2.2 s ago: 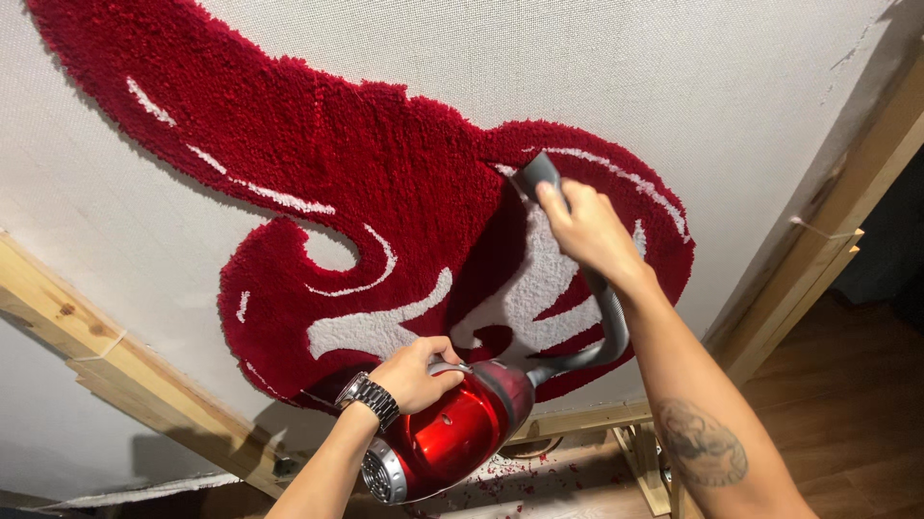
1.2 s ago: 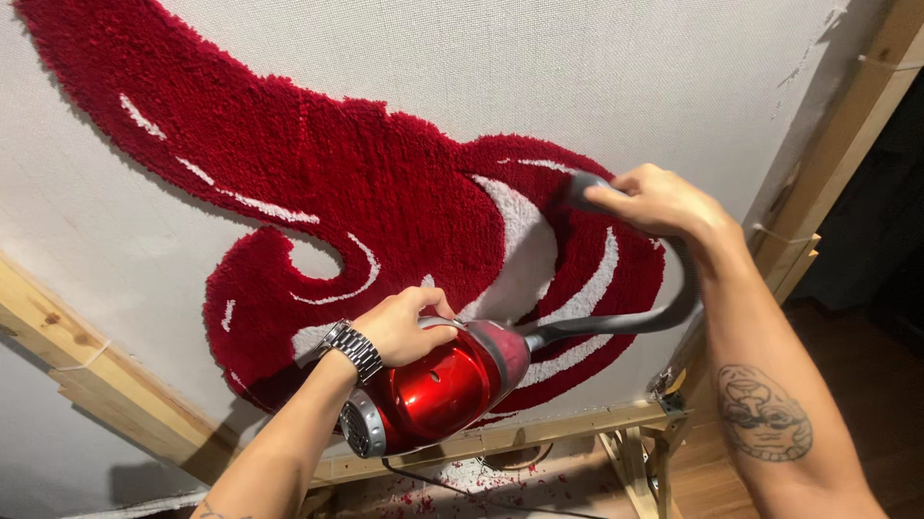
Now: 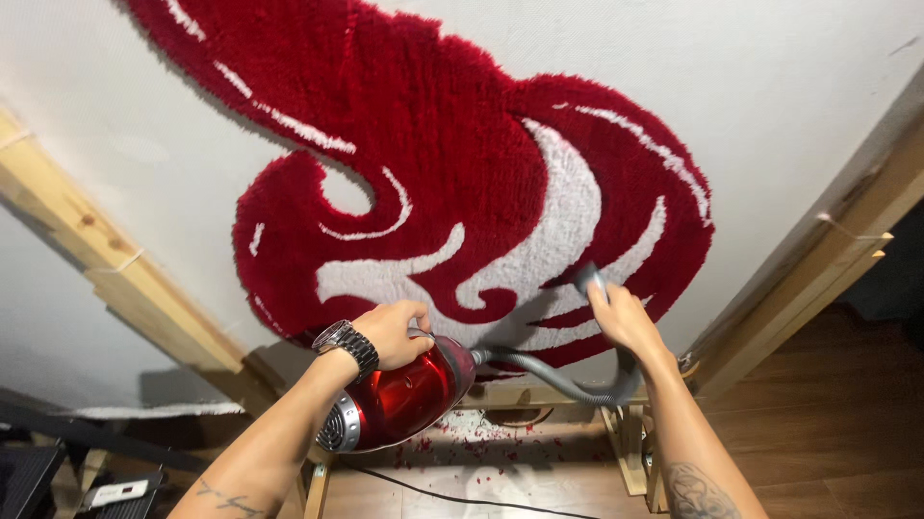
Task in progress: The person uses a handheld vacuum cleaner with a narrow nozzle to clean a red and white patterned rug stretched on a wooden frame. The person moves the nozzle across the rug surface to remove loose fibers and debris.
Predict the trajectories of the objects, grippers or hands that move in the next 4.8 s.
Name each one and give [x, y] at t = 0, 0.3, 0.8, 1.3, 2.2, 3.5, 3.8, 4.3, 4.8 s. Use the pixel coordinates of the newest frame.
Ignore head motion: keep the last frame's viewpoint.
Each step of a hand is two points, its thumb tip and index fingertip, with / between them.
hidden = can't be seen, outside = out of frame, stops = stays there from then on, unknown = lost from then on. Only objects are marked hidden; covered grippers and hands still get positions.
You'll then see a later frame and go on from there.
red handheld vacuum cleaner with grey hose and nozzle: [404, 394] [394, 414] [364, 428] [377, 423] [406, 429] outside outside outside outside
left hand: [430, 344]/[424, 336] [412, 360]/[406, 354] [383, 371]/[380, 367] [398, 372]/[395, 368] [423, 380]/[421, 375] [361, 478]/[354, 482] [387, 482]/[382, 484] [384, 455]/[378, 456] [339, 471]/[333, 467]
right hand: [590, 288]/[590, 308] [539, 241]/[534, 270] [487, 320]/[502, 325] [500, 315]/[512, 313] [656, 319]/[639, 351] [567, 405]/[567, 409] [523, 411]/[526, 404] [494, 411]/[497, 408] [406, 406]/[411, 402]

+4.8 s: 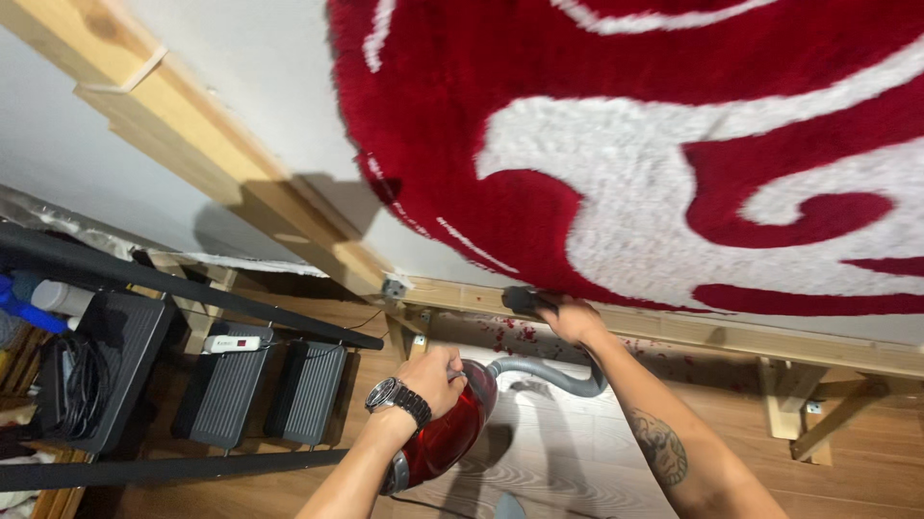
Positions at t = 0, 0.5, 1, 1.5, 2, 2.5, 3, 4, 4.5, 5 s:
red handheld vacuum cleaner with grey hose and nozzle: [445, 428] [414, 431] [463, 423] [614, 421] [689, 431] [844, 450] [910, 478] outside [759, 343] [560, 373]
left hand: [465, 383]/[456, 375] [418, 381]/[416, 383] [481, 381]/[481, 376] [665, 385]/[657, 374] [739, 396]/[730, 387] [838, 387]/[818, 385] [907, 382]/[874, 383] outside outside [655, 292]/[652, 241]
right hand: [536, 307]/[539, 299] [435, 293]/[447, 308] [569, 320]/[572, 319] [865, 378]/[869, 374] [896, 384]/[878, 370] outside outside unknown

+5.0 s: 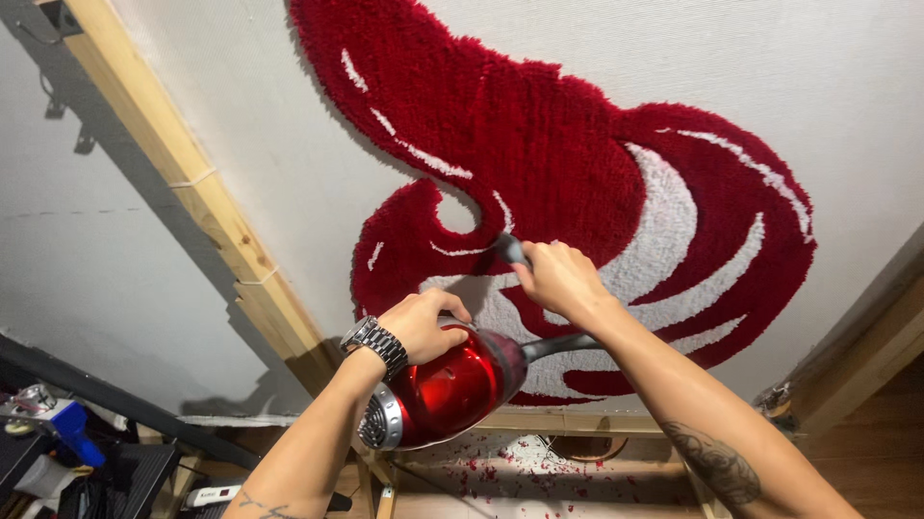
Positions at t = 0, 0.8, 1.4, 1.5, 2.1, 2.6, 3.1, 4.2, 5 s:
red handheld vacuum cleaner with grey hose and nozzle: [448, 389] [384, 408] [355, 420] [353, 419] [364, 399] [376, 402] [358, 415] [356, 395] [360, 302]
left hand: [465, 335]/[469, 322] [388, 357]/[394, 343] [356, 373]/[361, 362] [356, 369]/[361, 358] [372, 349]/[378, 338] [387, 353]/[393, 344] [368, 365]/[370, 354] [367, 344]/[374, 334] [366, 233]/[369, 234]
right hand: [517, 266]/[526, 262] [422, 240]/[435, 221] [399, 261]/[411, 242] [393, 276]/[404, 264] [416, 251]/[428, 228] [437, 252]/[451, 235] [391, 273]/[408, 264] [429, 221]/[434, 213] [386, 86]/[406, 76]

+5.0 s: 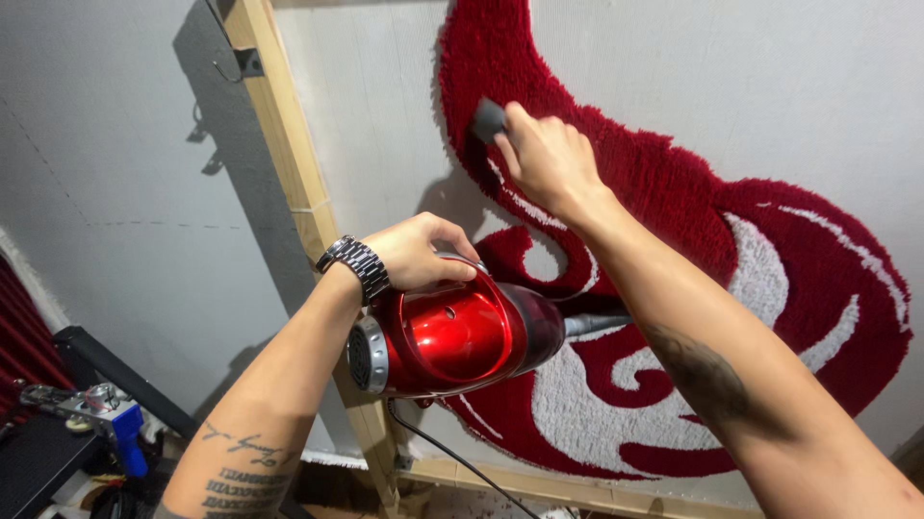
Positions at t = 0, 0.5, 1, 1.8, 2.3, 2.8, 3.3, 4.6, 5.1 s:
red handheld vacuum cleaner with grey hose and nozzle: [455, 337] [448, 301] [442, 295] [448, 301] [414, 305] [392, 307] [401, 300] [460, 307] [446, 297]
left hand: [477, 271]/[475, 273] [457, 229]/[456, 228] [449, 224]/[449, 222] [455, 226]/[453, 227] [424, 228]/[424, 219] [417, 222]/[416, 222] [424, 218]/[422, 220] [483, 218]/[484, 219] [477, 210]/[474, 206]
right hand: [502, 142]/[520, 135] [508, 16]/[523, 21] outside/[547, 1] [499, 53]/[503, 32] [480, 93]/[486, 89] [491, 165]/[503, 164] [510, 183]/[517, 184] [595, 146]/[595, 117] [569, 164]/[573, 156]

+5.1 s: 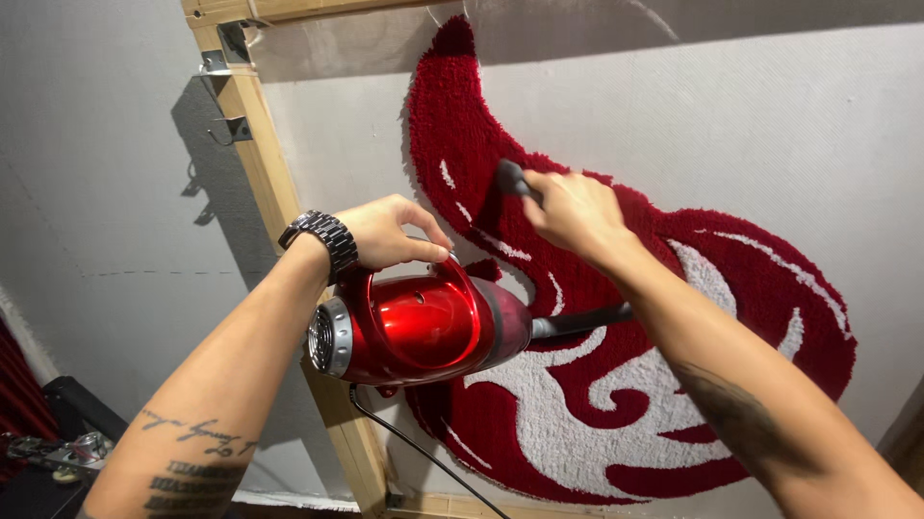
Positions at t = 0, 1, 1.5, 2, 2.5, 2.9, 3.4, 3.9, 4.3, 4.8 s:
red handheld vacuum cleaner with grey hose and nozzle: [423, 329] [419, 348] [438, 355] [503, 352] [546, 358] [562, 362] [599, 374] [579, 387] [598, 391] [552, 394]
left hand: [447, 248]/[445, 244] [442, 273]/[447, 270] [469, 285]/[472, 286] [536, 297]/[536, 286] [585, 300]/[586, 286] [608, 304]/[605, 294] [638, 324]/[633, 314] [640, 334]/[632, 326] [638, 338]/[632, 332] [603, 338]/[597, 332]
right hand: [528, 204]/[533, 196] [484, 233]/[487, 215] [664, 353]/[659, 334] [679, 261]/[673, 235] [800, 308]/[793, 281] [862, 356]/[853, 330] [747, 301]/[739, 267] [821, 414]/[810, 389] [700, 310]/[694, 278] [770, 405]/[767, 380]

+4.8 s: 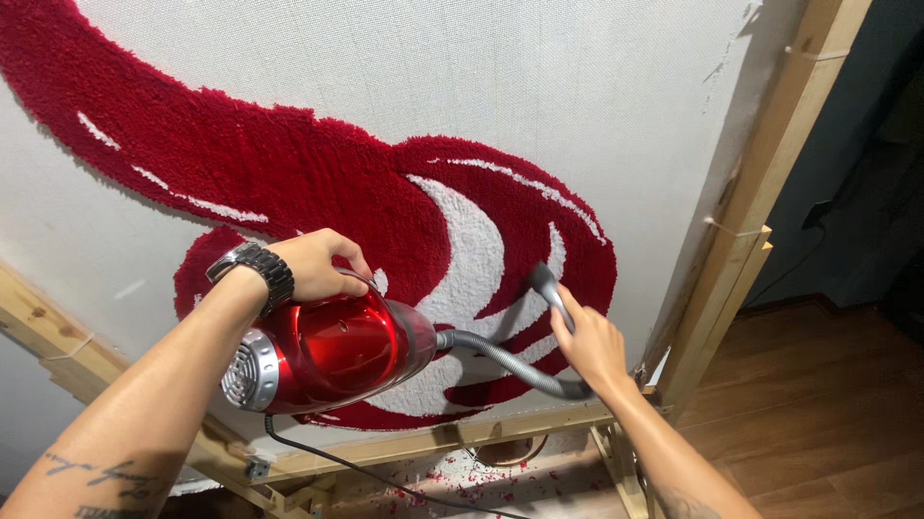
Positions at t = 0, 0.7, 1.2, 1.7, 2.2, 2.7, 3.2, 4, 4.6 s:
red handheld vacuum cleaner with grey hose and nozzle: [335, 352] [348, 359] [393, 370] [382, 406] [278, 437] [228, 431] [196, 451] [156, 457] [101, 483]
left hand: [369, 287]/[371, 280] [380, 296]/[381, 292] [424, 315]/[424, 309] [402, 347]/[398, 337] [304, 375]/[303, 368] [258, 366]/[260, 364] [228, 378]/[244, 375] [127, 374]/[158, 362] [75, 406]/[109, 398]
right hand: [554, 312]/[556, 289] [594, 347]/[598, 331] [611, 321]/[615, 301] [473, 265]/[476, 232] [434, 315]/[441, 287] [404, 350]/[416, 329] [313, 308]/[328, 266] [261, 335]/[269, 299] [269, 371]/[273, 339]

